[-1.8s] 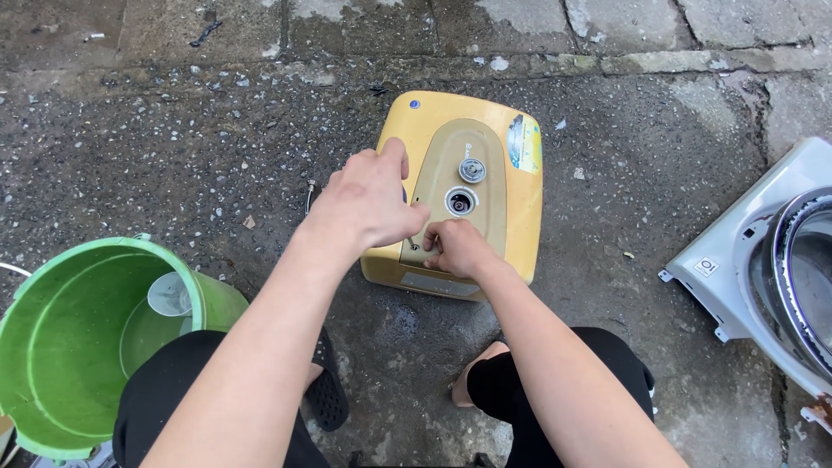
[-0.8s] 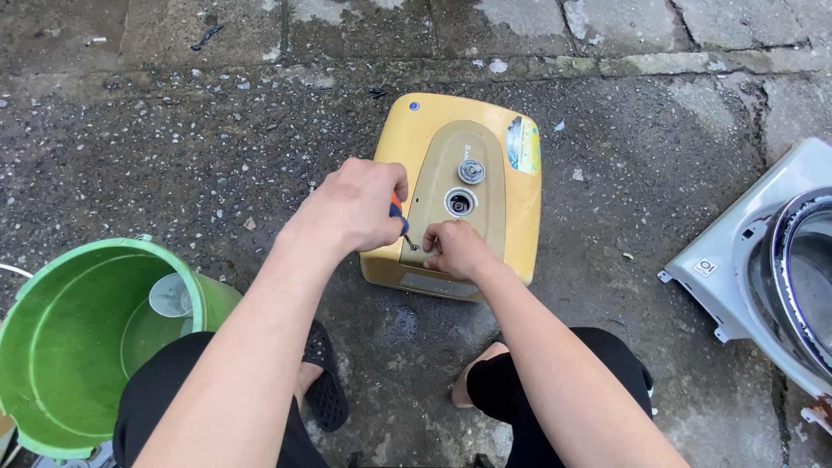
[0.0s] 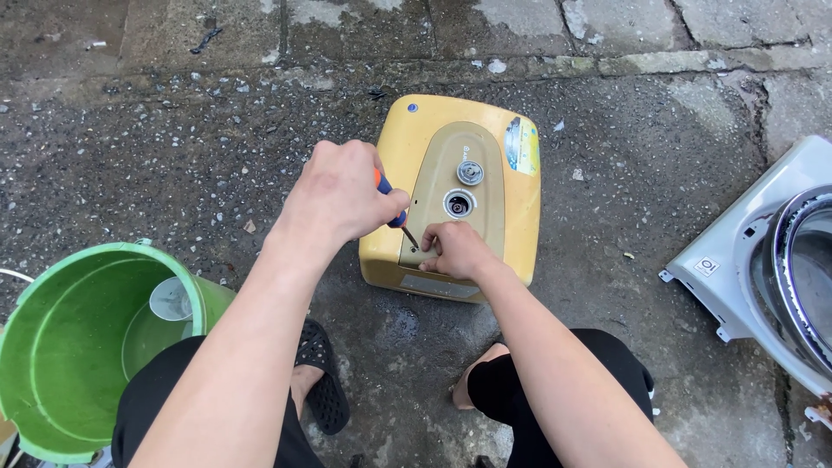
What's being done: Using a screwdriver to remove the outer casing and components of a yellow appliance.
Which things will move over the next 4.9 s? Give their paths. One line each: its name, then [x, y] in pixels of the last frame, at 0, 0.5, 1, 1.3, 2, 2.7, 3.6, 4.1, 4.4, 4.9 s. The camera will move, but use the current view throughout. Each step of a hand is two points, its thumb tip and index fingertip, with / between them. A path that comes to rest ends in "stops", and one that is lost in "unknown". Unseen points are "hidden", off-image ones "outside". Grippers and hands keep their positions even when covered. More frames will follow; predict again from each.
orange and blue screwdriver: [391, 207] [387, 198] [330, 187] [332, 193] [341, 198] [474, 219] [532, 221] [532, 226] [539, 225] [557, 206]
small metal screw: [416, 248] [426, 237] [499, 176] [486, 175] [475, 174] hidden hidden hidden hidden hidden
left hand: [385, 195]/[373, 188] [374, 187]/[365, 182] [330, 184]/[318, 173] [330, 188]/[320, 178] [341, 198]/[332, 184] [479, 222]/[478, 199] [529, 227]/[550, 198] [513, 233]/[549, 193] [515, 242]/[544, 201] [547, 222]/[532, 211]
right hand: [427, 270]/[430, 253] [430, 245]/[427, 241] [500, 181]/[499, 179] [491, 181]/[489, 174] [499, 182]/[492, 162] [502, 255]/[491, 250] [504, 278]/[522, 275] [504, 294]/[516, 286] [501, 293]/[512, 283] [506, 294]/[515, 277]

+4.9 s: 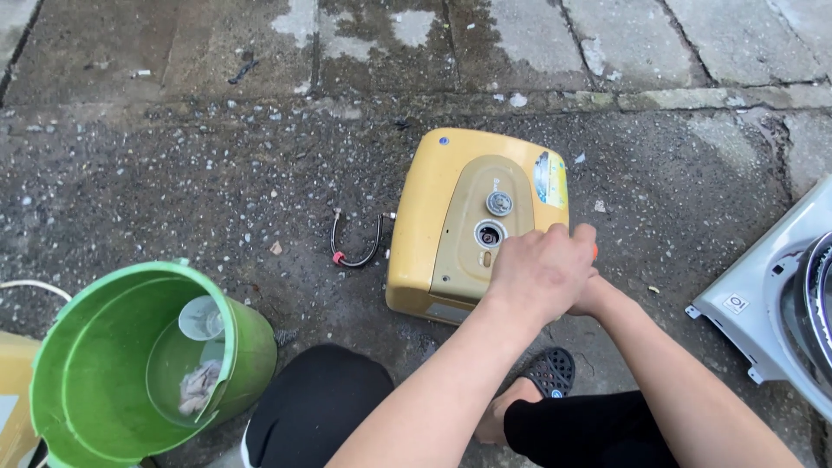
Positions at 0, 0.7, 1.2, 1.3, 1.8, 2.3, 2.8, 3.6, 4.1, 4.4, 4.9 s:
orange and blue screwdriver: [593, 252] [602, 267] [585, 257] [581, 255] [582, 260] [583, 258] [584, 261] [585, 267] [575, 248] [570, 252] [561, 257]
left hand: [583, 267]/[568, 256] [582, 287]/[582, 260] [583, 281]/[608, 248] [574, 289]/[600, 272] [601, 289]/[597, 266] [588, 283]/[596, 276] [590, 298]/[615, 268] [574, 271]/[563, 265] [586, 272]/[598, 253] [565, 275]/[567, 262] [565, 261]/[543, 254]
right hand: [533, 333]/[542, 316] [561, 307]/[568, 278] [561, 298]/[567, 280] [564, 305]/[565, 287] [567, 301]/[556, 243] [573, 295]/[558, 266] [551, 287]/[537, 261] [558, 317]/[546, 297] [558, 320]/[548, 300] [556, 317]/[546, 298] [547, 292]/[535, 272]

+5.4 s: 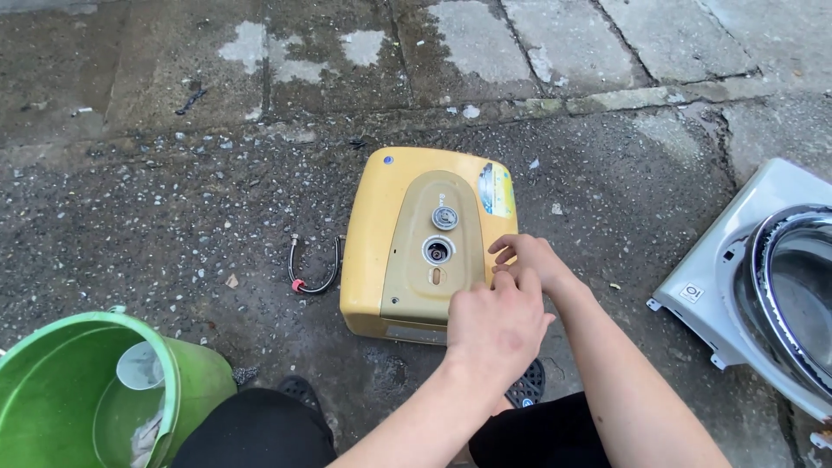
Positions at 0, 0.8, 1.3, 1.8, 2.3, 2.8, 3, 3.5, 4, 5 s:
orange and blue screwdriver: [496, 277] [496, 302] [495, 301] [509, 278] [524, 252] [508, 253] [508, 255] [510, 258] [519, 272] [515, 264]
left hand: [539, 316]/[510, 287] [559, 296]/[549, 280] [557, 305]/[548, 281] [549, 289]/[525, 273] [532, 288]/[537, 265] [521, 289]/[519, 273] [510, 298]/[520, 279] [506, 304]/[525, 263] [502, 287]/[510, 268] [522, 288]/[516, 235]
right hand: [507, 276]/[493, 256] [493, 264]/[485, 249] [468, 260]/[453, 257] [489, 269]/[473, 252] [508, 303]/[492, 279] [507, 304]/[493, 285] [513, 306]/[496, 292] [505, 302]/[497, 286] [502, 306]/[490, 282] [496, 296]/[489, 274]

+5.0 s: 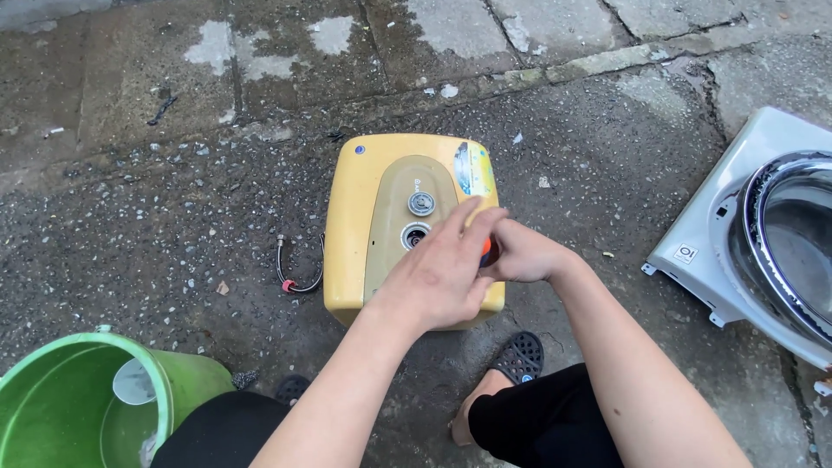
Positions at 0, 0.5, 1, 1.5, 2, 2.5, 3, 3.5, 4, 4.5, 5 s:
orange and blue screwdriver: [487, 251] [475, 244] [487, 247] [442, 233] [466, 239] [481, 239] [488, 248] [493, 264] [481, 241] stops
left hand: [495, 275]/[487, 221] [481, 251]/[464, 237] [485, 266]/[480, 242] [468, 222]/[432, 219] [479, 242]/[455, 231] [471, 258]/[497, 221] [481, 269]/[489, 232] [501, 273]/[503, 246] [485, 252]/[473, 236] [486, 256]/[465, 235] [479, 271]/[496, 243]
right hand: [481, 284]/[472, 262] [472, 291]/[466, 266] [488, 279]/[473, 263] [489, 297]/[466, 274] [465, 299]/[459, 277] [464, 294]/[460, 269] [464, 292]/[461, 268] [463, 291]/[461, 268] [470, 288]/[469, 266] [477, 285]/[473, 268] [479, 279]/[471, 263]

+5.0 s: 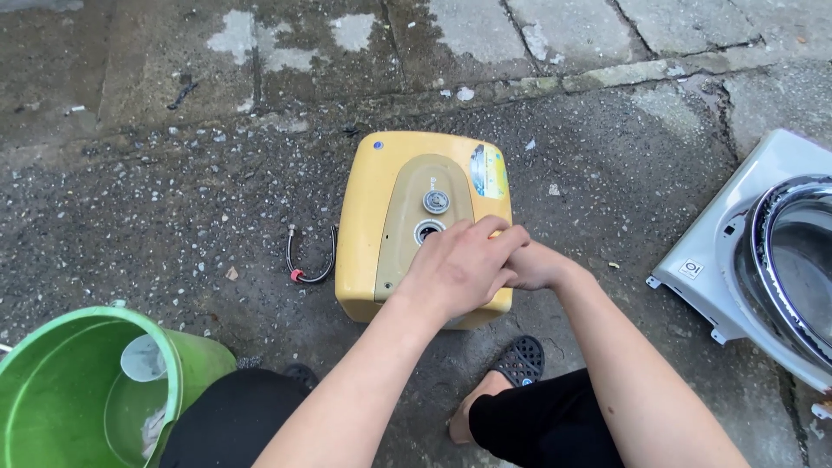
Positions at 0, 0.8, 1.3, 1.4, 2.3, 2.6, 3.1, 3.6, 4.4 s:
orange and blue screwdriver: [497, 241] [500, 248] [496, 237] [503, 238] [492, 247] [483, 244] [486, 246] [501, 264] [489, 252]
left hand: [497, 267]/[515, 241] [483, 267]/[501, 223] [499, 256]/[491, 231] [492, 261]/[505, 224] [476, 258]/[510, 215] [492, 260]/[473, 223] [493, 266]/[484, 231] [495, 276]/[506, 256] [493, 270]/[490, 237]
right hand: [492, 278]/[484, 262] [486, 283]/[475, 263] [484, 285]/[471, 264] [483, 286]/[470, 265] [483, 288]/[468, 269] [479, 291]/[468, 268] [483, 286]/[467, 269] [489, 284]/[477, 274] [487, 286]/[471, 268]

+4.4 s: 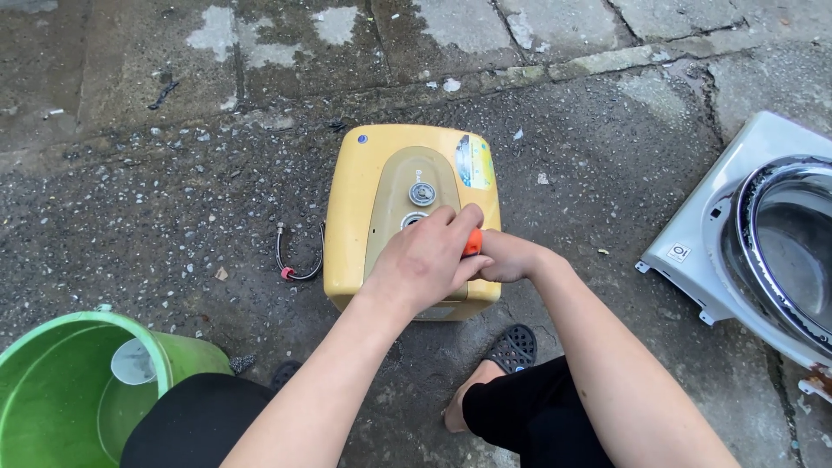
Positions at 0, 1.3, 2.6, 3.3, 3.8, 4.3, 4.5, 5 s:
orange and blue screwdriver: [472, 243] [270, 182] [259, 189] [276, 191] [329, 298] [356, 272] [345, 262] [308, 244]
round grey control knob: [421, 194] [421, 194] [421, 194] [427, 185] [444, 173] [503, 176] [510, 179] [510, 185]
tan arched cover panel: [410, 212] [410, 212] [410, 212] [410, 212] [410, 212] [425, 216] [425, 212] [339, 142]
small metal screw: hidden [454, 211] [433, 189] hidden hidden hidden hidden hidden
left hand: [477, 261]/[473, 228] [254, 148]/[234, 144] [278, 168]/[273, 159] [295, 173]/[289, 152] [397, 282]/[404, 262] [406, 302]/[437, 238] [403, 300]/[435, 233] [361, 223]/[341, 134]
right hand: [476, 278]/[459, 260] [466, 221]/[457, 216] [444, 190]/[435, 187] [434, 211]/[444, 172] [449, 198]/[464, 157] [497, 197]/[513, 157] [502, 199]/[520, 159] [500, 208]/[518, 161]

